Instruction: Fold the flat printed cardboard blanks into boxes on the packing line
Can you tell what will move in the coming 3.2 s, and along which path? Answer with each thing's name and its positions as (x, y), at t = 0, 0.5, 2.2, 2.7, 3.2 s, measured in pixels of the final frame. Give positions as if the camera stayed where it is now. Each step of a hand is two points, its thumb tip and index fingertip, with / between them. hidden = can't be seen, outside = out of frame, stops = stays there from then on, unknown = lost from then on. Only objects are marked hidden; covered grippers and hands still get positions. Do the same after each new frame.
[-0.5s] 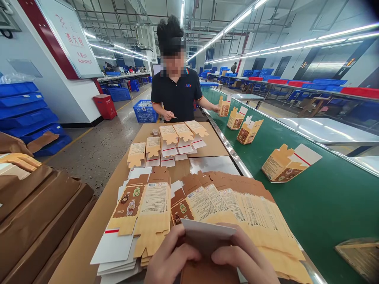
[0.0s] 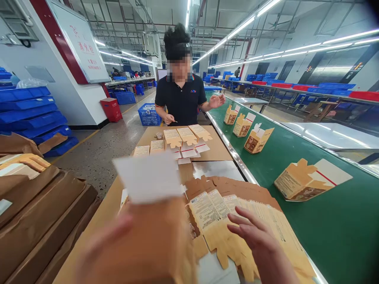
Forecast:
right hand: (238, 232)/(229, 210) (198, 227)/(206, 201) unknown

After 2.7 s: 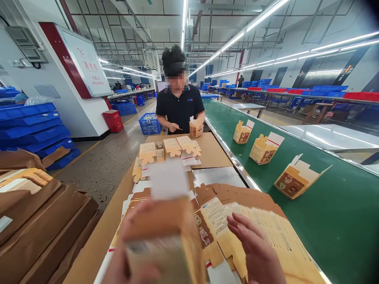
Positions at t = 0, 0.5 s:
right hand: (253, 268)/(235, 229) (207, 232)/(210, 213)

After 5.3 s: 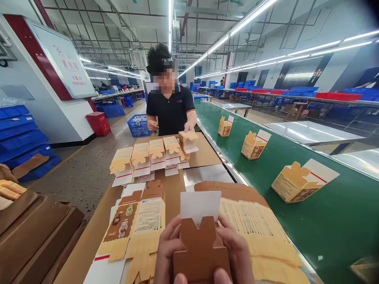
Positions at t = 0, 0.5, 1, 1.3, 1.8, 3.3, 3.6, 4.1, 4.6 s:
printed cardboard box: (201, 248) (147, 178) (124, 147) stops
stack of flat cardboard blanks: (252, 225) (252, 225) (252, 225) (252, 225) (242, 227) (233, 217) (250, 228) (221, 217) (220, 222)
right hand: (218, 261)/(212, 230) (244, 244)/(225, 220) (208, 237)/(209, 207) (212, 236)/(211, 200) (209, 219)/(213, 201) (241, 205)/(233, 205) (266, 221)/(251, 217) (238, 198)/(233, 196) (233, 206)/(230, 203)

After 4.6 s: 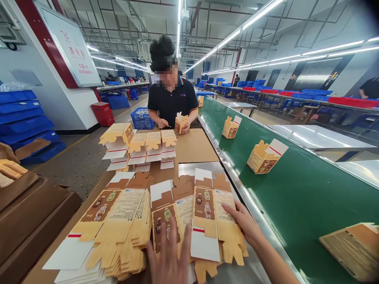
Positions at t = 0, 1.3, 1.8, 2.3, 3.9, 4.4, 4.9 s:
stack of flat cardboard blanks: (204, 217) (186, 205) stops
printed cardboard box: hidden (237, 241) (224, 240) (210, 239) (209, 152) stops
left hand: (188, 252)/(193, 227) (224, 265)/(206, 212) unknown

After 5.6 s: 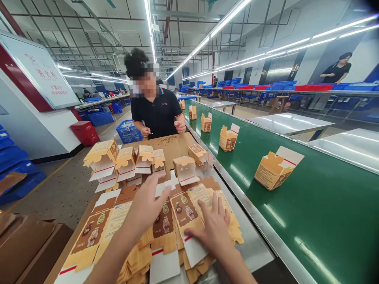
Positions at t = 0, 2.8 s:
printed cardboard box: (185, 169) (174, 138)
printed cardboard box: (192, 213) (246, 205)
left hand: (171, 184)/(167, 178) (166, 139)/(166, 136)
right hand: (190, 230)/(198, 202) (254, 216)/(237, 219)

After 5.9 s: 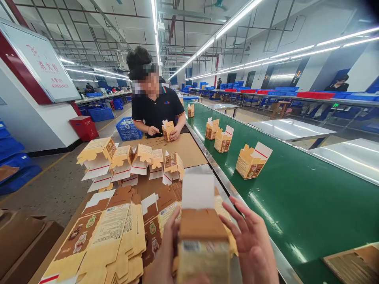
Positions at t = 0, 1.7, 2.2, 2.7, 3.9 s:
printed cardboard box: (201, 237) (165, 164) stops
printed cardboard box: hidden hidden hidden (203, 242) (159, 158)
printed cardboard box: hidden hidden hidden (164, 225) (182, 233)

